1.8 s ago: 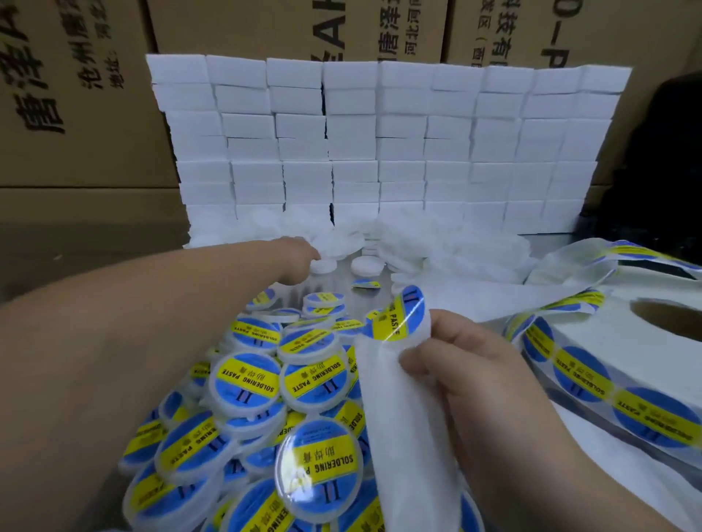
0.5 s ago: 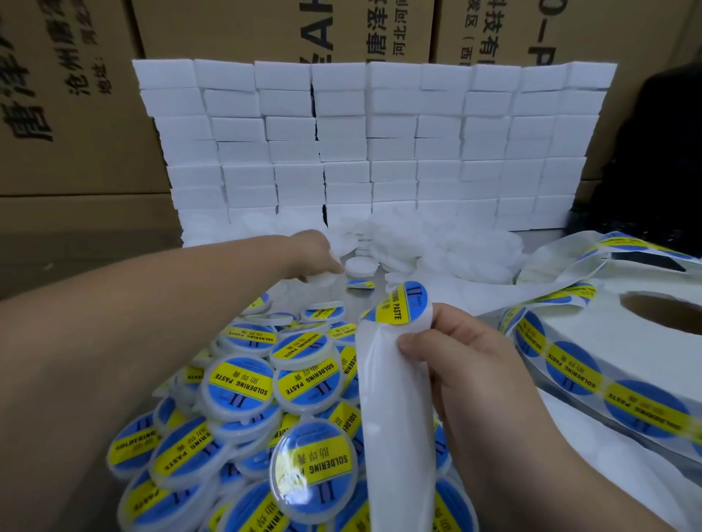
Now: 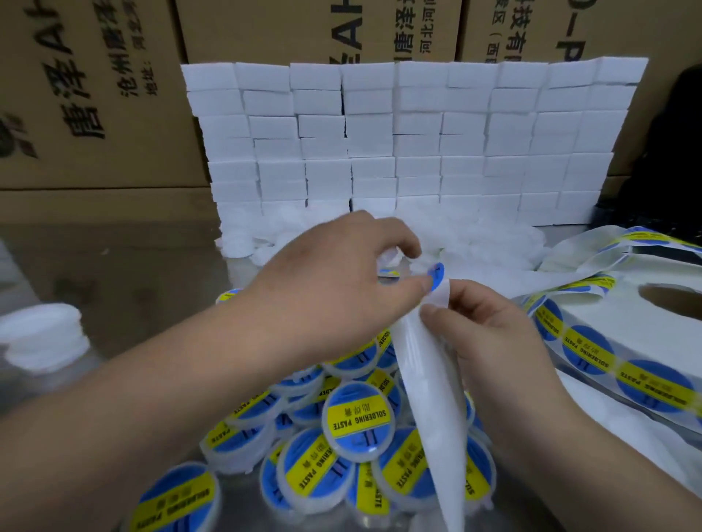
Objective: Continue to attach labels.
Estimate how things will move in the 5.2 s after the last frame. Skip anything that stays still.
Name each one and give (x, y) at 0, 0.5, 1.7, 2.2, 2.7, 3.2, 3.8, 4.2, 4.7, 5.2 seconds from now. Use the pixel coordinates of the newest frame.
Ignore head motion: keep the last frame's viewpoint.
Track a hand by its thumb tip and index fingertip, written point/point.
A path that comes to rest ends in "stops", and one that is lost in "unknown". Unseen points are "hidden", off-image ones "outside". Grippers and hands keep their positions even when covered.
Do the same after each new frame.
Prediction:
white label backing strip: (428, 367) (417, 354) (440, 371) (423, 381) (427, 384) (428, 389) (423, 409) (425, 384) (421, 370) (406, 353)
round plastic paste container: (388, 260) (328, 239) hidden (355, 289) (361, 292) (363, 287) (397, 322) (371, 300) hidden hidden
round blue and yellow label: (426, 275) (376, 242) (405, 284) (372, 283) (364, 288) (367, 289) (398, 322) (374, 300) hidden hidden
left hand: (444, 278)/(436, 258) (359, 226)/(363, 227) (343, 259)/(345, 230) (352, 232)/(388, 213) (366, 246)/(400, 241) (388, 263)/(403, 241) (408, 268)/(417, 286) (379, 246)/(371, 289) (377, 255)/(396, 260) (398, 288)/(410, 235)
right hand: (413, 304)/(401, 299) (415, 307)/(399, 284) (420, 294)/(417, 302) (397, 329)/(392, 311) (406, 319)/(377, 303) (412, 314)/(380, 297) (403, 313)/(395, 325) (441, 287)/(406, 320) (433, 316)/(417, 276) (492, 265)/(449, 297)

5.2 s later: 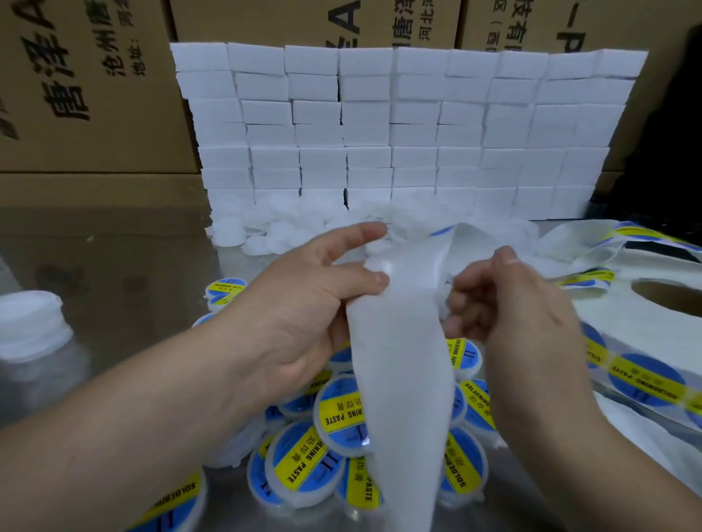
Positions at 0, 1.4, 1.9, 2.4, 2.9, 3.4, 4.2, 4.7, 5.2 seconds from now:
white label backing strip: (400, 346) (446, 359) (446, 363) (442, 362) (436, 367) (419, 384) (411, 366) (419, 364) (438, 375)
round plastic paste container: hidden hidden hidden hidden (414, 230) (379, 234) (333, 239) (315, 225) (336, 242)
round blue and yellow label: hidden (473, 268) (469, 268) (465, 265) (451, 261) (409, 287) (387, 245) (394, 238) (408, 264)
left hand: (393, 278)/(406, 224) (401, 250)/(404, 253) unknown
right hand: (491, 256)/(446, 288) (469, 297)/(445, 258) (466, 298)/(450, 257) (457, 293)/(443, 257) (428, 270)/(439, 243) (418, 302)/(452, 216) (419, 305)/(420, 233) (439, 317)/(391, 285) (421, 276)/(416, 289)

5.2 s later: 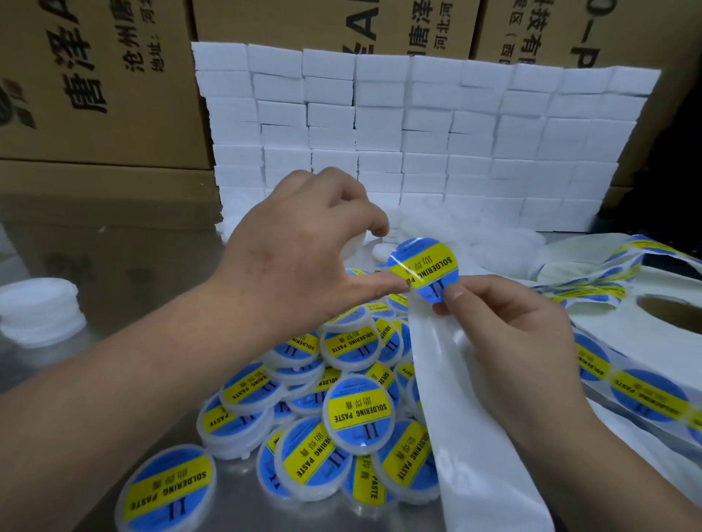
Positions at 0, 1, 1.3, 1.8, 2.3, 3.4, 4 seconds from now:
white label backing strip: (448, 378) (439, 394) (439, 395) (437, 395) (435, 395) (434, 380) (415, 359)
round plastic paste container: (353, 245) (384, 283) (389, 282) (390, 284) (397, 287) (384, 289) hidden
round blue and yellow label: (422, 270) (394, 283) (395, 286) (395, 288) (402, 289) (387, 290) hidden
left hand: (413, 280)/(379, 236) (400, 228)/(433, 242) (419, 269)/(436, 243) (418, 273)/(436, 245) (428, 269)/(461, 260) (392, 228)/(378, 263) (395, 253)/(415, 252)
right hand: (433, 282)/(431, 294) (414, 291)/(412, 329) (426, 297)/(402, 311) (416, 293)/(402, 312) (412, 293)/(410, 327) (471, 284)/(424, 295) (446, 314)/(434, 274)

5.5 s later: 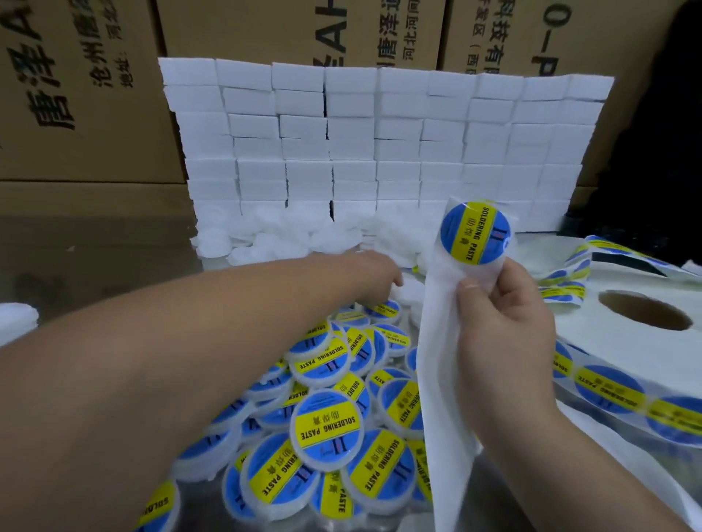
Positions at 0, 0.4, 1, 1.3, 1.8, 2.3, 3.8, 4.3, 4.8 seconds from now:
white label backing strip: (441, 340) (439, 339) (431, 336) (418, 345) (402, 360) (401, 379) (409, 344) (417, 355) (418, 362)
round plastic paste container: (409, 292) (406, 256) (401, 206) (388, 219) (346, 262) (364, 307) (317, 264) (324, 270) (337, 284)
round blue and yellow label: (475, 233) (473, 233) (449, 239) (429, 245) (402, 268) (393, 300) (361, 254) (369, 279) (374, 305)
right hand: (459, 272)/(449, 259) (459, 274)/(450, 258) (444, 281)/(431, 258) (430, 285)/(416, 267) (408, 297)/(377, 275) (402, 312)/(375, 314) (426, 317)/(388, 279) (424, 280)/(387, 305) (393, 288)/(388, 306)

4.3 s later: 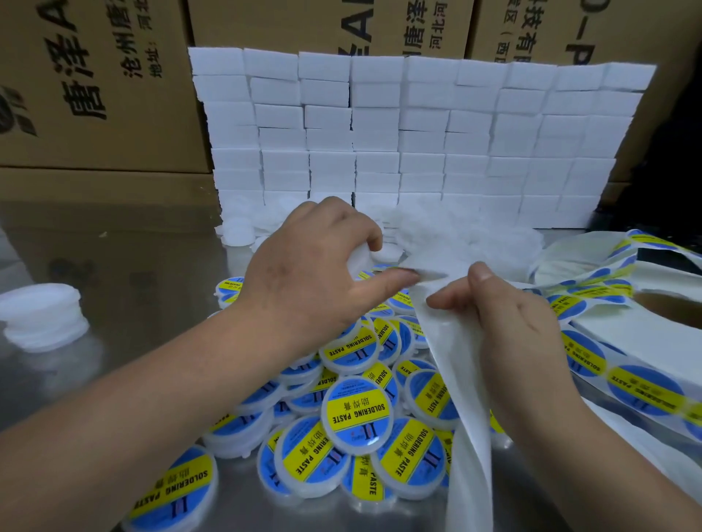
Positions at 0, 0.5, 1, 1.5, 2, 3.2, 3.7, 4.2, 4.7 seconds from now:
white label backing strip: (452, 346) (451, 353) (444, 365) (443, 359) (432, 359) (426, 357) (432, 349) (433, 395) (423, 348)
round plastic paste container: (359, 259) (370, 273) (355, 262) (343, 253) (366, 245) (382, 264) (346, 188) (422, 323) (340, 298)
round blue and yellow label: (404, 269) (407, 295) (411, 278) (408, 270) (388, 280) (387, 265) (347, 188) (421, 323) (340, 298)
left hand: (417, 267)/(379, 246) (410, 302)/(372, 258) (394, 315)/(376, 255) (331, 232)/(355, 217) (355, 231)/(385, 206) (394, 241)/(407, 221) (347, 167)/(363, 140) (424, 275)/(451, 291) (330, 255)/(324, 278)
right hand: (462, 271)/(422, 295) (426, 278)/(420, 297) (430, 288)/(425, 303) (423, 280)/(420, 286) (423, 306)/(403, 300) (394, 309)/(394, 283) (424, 284)/(417, 318) (430, 292)/(414, 319) (440, 301)/(419, 286)

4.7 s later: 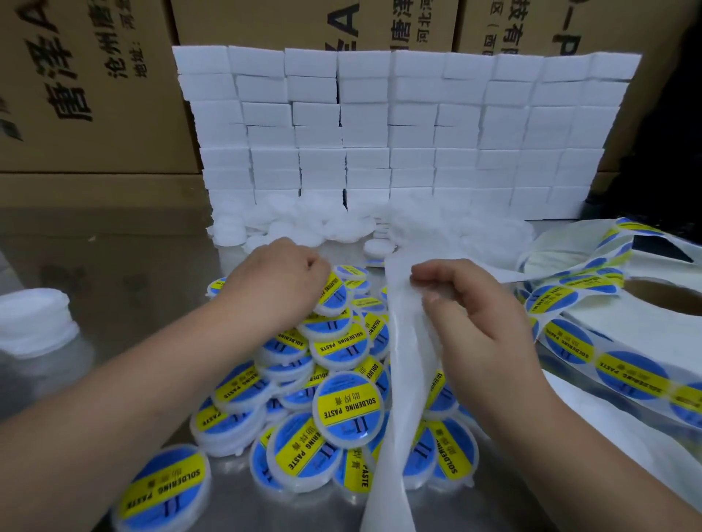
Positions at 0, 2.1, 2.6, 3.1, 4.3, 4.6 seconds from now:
white label backing strip: (411, 340) (473, 319) (469, 313) (455, 322) (411, 355) (415, 320)
round plastic paste container: hidden hidden hidden hidden (369, 280) (294, 204)
round blue and yellow label: hidden (505, 249) (499, 252) (476, 244) (401, 277) (343, 192)
right hand: (427, 294)/(405, 279) (500, 260)/(492, 220) (491, 265)/(491, 233) (469, 252)/(464, 241) (409, 297)/(425, 224) (431, 297)/(438, 225)

